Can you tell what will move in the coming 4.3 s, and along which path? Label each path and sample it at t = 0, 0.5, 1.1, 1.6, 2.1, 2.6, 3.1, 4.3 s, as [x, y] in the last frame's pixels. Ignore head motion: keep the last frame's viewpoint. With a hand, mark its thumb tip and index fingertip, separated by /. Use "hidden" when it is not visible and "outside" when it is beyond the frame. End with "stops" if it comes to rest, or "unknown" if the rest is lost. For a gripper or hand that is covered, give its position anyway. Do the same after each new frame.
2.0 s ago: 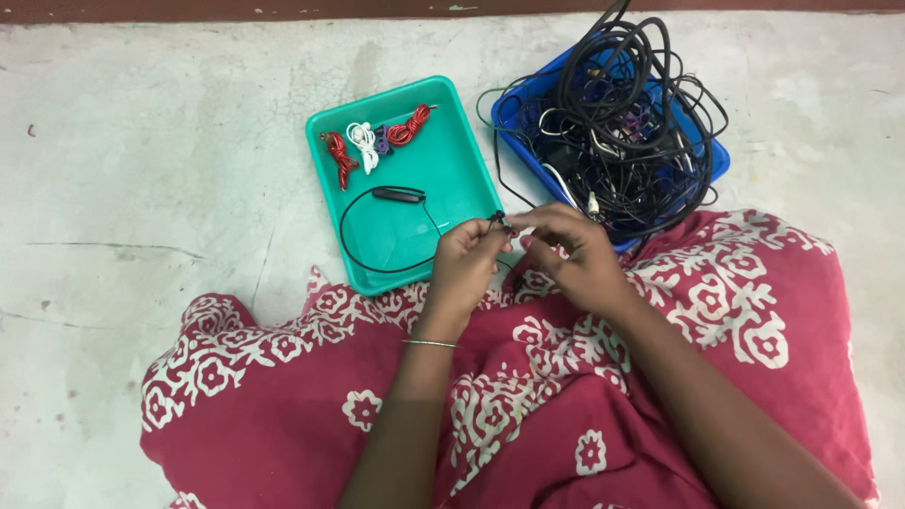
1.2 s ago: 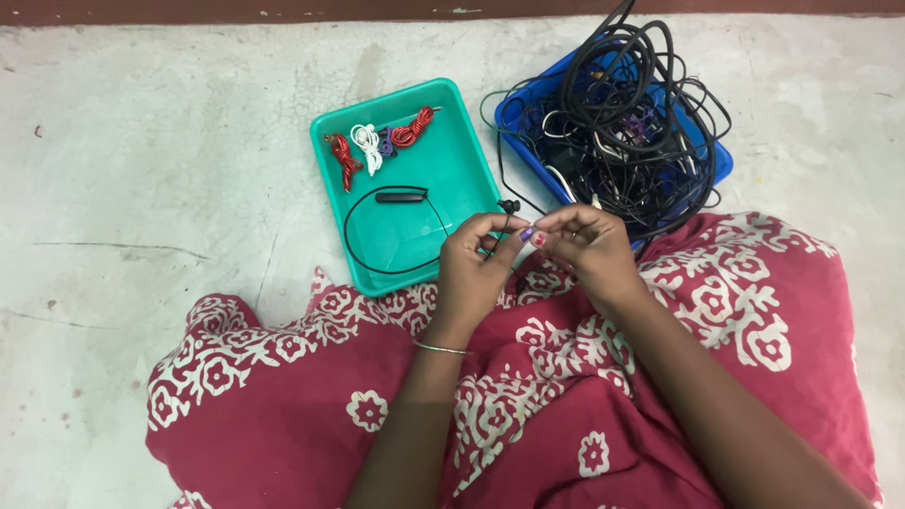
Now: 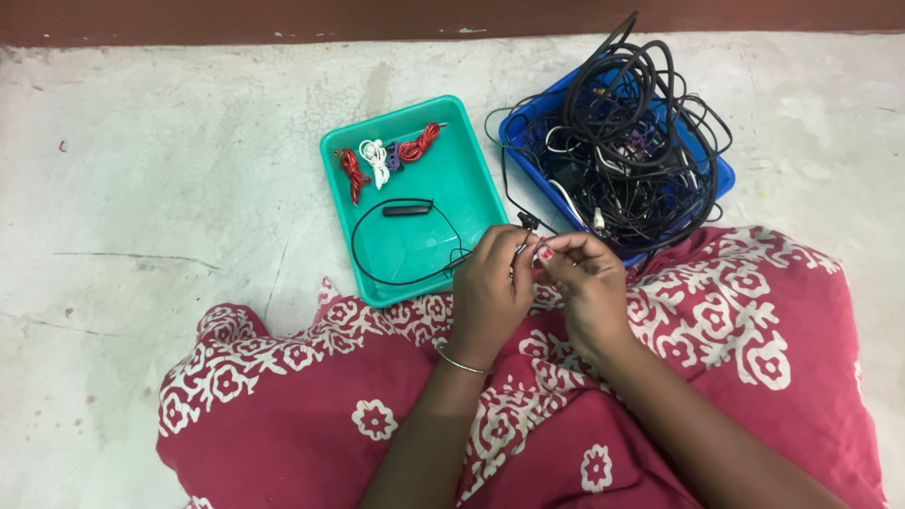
left hand: [531, 247]/[528, 238] [524, 242]/[521, 226] [520, 243]/[517, 237] [511, 244]/[512, 231] [510, 241]/[517, 229] [514, 244]/[521, 232] [492, 225]/[493, 219] [519, 250]/[524, 243]
right hand: [548, 255]/[550, 245] [546, 252]/[537, 236] [543, 245]/[540, 228] [527, 256]/[524, 241] [534, 248]/[530, 240] [543, 231]/[545, 209] [554, 238]/[543, 220] [537, 245]/[539, 215]

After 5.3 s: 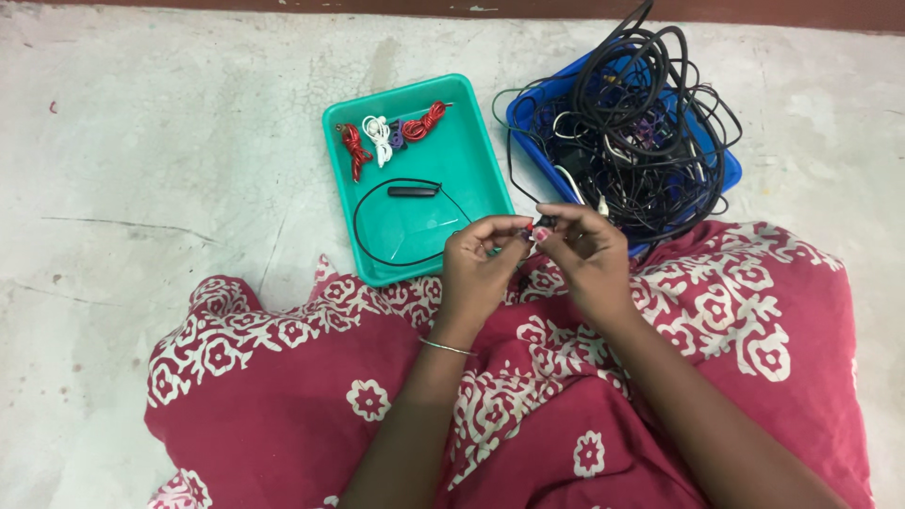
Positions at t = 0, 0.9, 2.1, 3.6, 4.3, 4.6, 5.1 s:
left hand: [526, 237]/[527, 221] [527, 242]/[525, 210] [530, 241]/[531, 235] [537, 250]/[527, 239] [526, 240]/[537, 242] [513, 238]/[524, 251] [513, 237]/[524, 231]
right hand: [535, 235]/[537, 207] [544, 233]/[551, 206] [548, 246]/[551, 240] [553, 236]/[562, 241] [544, 243]/[548, 235] stops

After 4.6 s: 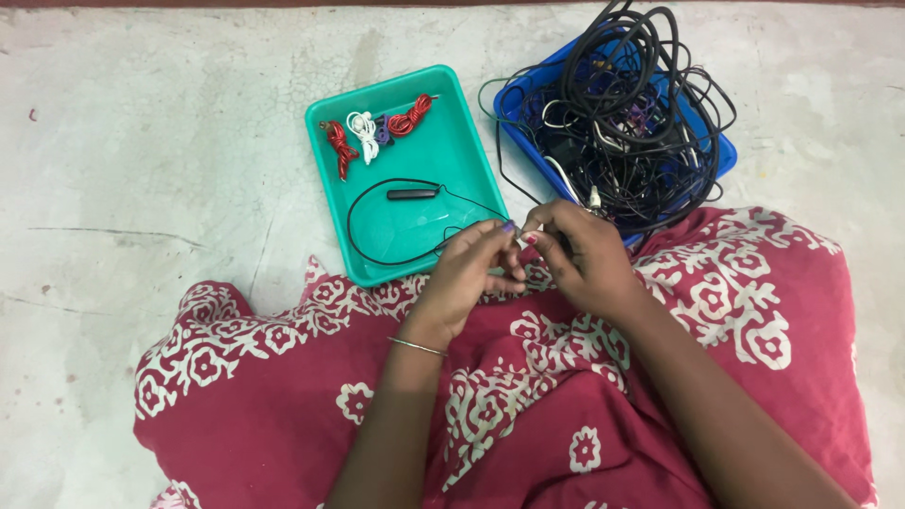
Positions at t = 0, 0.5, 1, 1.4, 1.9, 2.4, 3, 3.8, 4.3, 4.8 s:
left hand: [505, 229]/[516, 242] [504, 228]/[515, 221] [517, 235]/[522, 222] [510, 233]/[521, 223] [522, 241]/[528, 216] [523, 236]/[528, 222] [489, 228]/[499, 224] [515, 234]/[519, 224] [512, 238]/[500, 238] [508, 227]/[506, 211]

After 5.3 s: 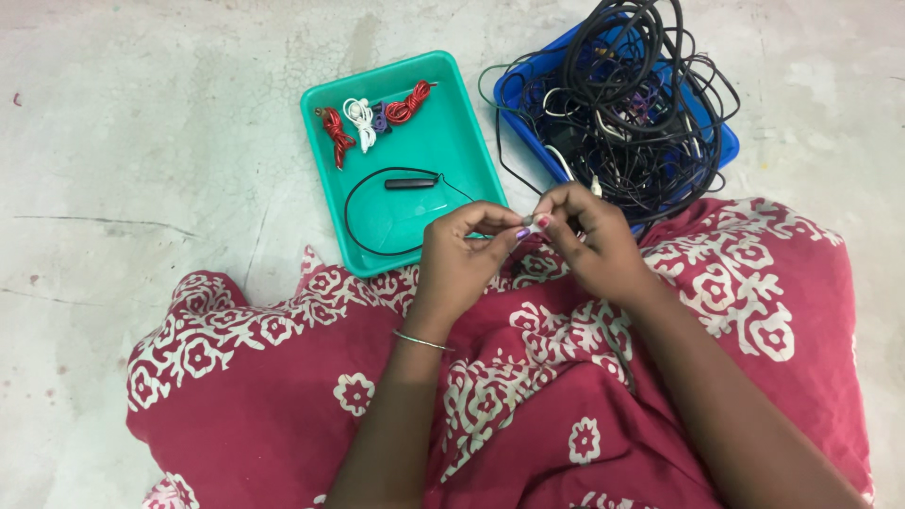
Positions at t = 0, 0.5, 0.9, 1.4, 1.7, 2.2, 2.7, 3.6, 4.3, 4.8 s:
left hand: [518, 232]/[520, 219] [526, 231]/[530, 206] [518, 223]/[525, 206] [496, 214]/[508, 205] [500, 214]/[506, 210] [508, 217]/[512, 208] [511, 218]/[516, 208] [508, 218]/[515, 215] stops
right hand: [536, 214]/[537, 211] [531, 215]/[528, 210] [532, 209]/[529, 211] [549, 206]/[541, 178] [528, 218]/[534, 199] [541, 215]/[540, 187] [540, 202]/[539, 185] [539, 221]/[538, 211] [550, 231]/[534, 223] [538, 229]/[538, 223]

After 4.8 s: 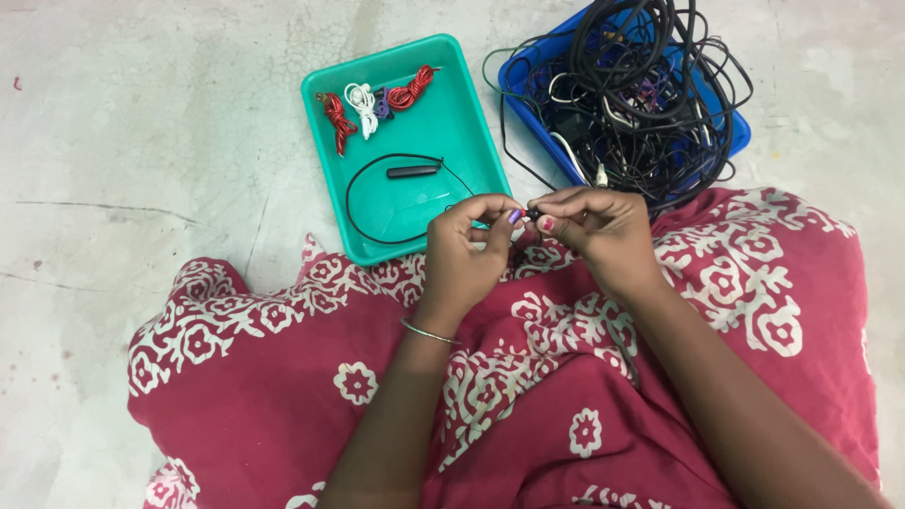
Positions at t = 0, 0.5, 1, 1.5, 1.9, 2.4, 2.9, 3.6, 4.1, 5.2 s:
left hand: [515, 212]/[521, 209] [515, 215]/[522, 207] [518, 217]/[524, 205] [519, 213]/[524, 204] [514, 212]/[519, 202] [519, 216]/[521, 197] [511, 209]/[516, 205] [517, 210]/[520, 203] [521, 215]/[527, 197] [516, 211]/[516, 185]
right hand: [545, 220]/[546, 214] [554, 221]/[549, 215] [555, 222]/[550, 217] [556, 211]/[549, 215] [555, 211]/[548, 205] [547, 221]/[547, 202] [542, 219]/[542, 200] [545, 217]/[544, 197] [540, 218]/[541, 198] [543, 215]/[545, 193]

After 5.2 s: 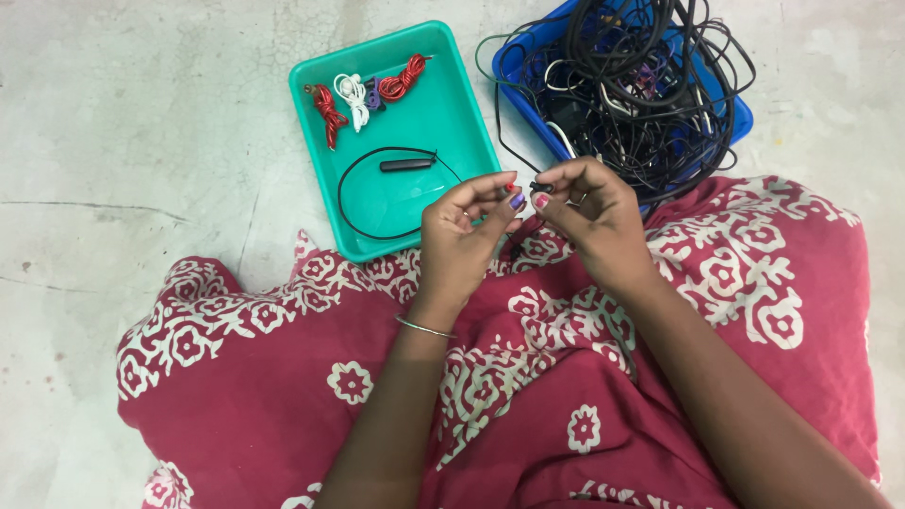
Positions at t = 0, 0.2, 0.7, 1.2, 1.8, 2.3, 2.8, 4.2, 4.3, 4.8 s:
small red ear tip: [512, 188] [514, 193] [521, 194] [517, 199] [515, 204] stops
left hand: [513, 201]/[514, 174] [512, 200]/[514, 175] [515, 205]/[520, 189] [510, 202]/[516, 179] [510, 202]/[517, 196] [508, 201]/[514, 195] [505, 202]/[514, 198] stops
right hand: [542, 205]/[544, 181] [539, 204]/[536, 183] [545, 198]/[537, 181] [541, 204]/[535, 184] [537, 208]/[531, 192] [541, 205]/[529, 194] [537, 208]/[532, 194] [545, 225]/[525, 218] [548, 225]/[529, 217] [541, 214]/[535, 200]

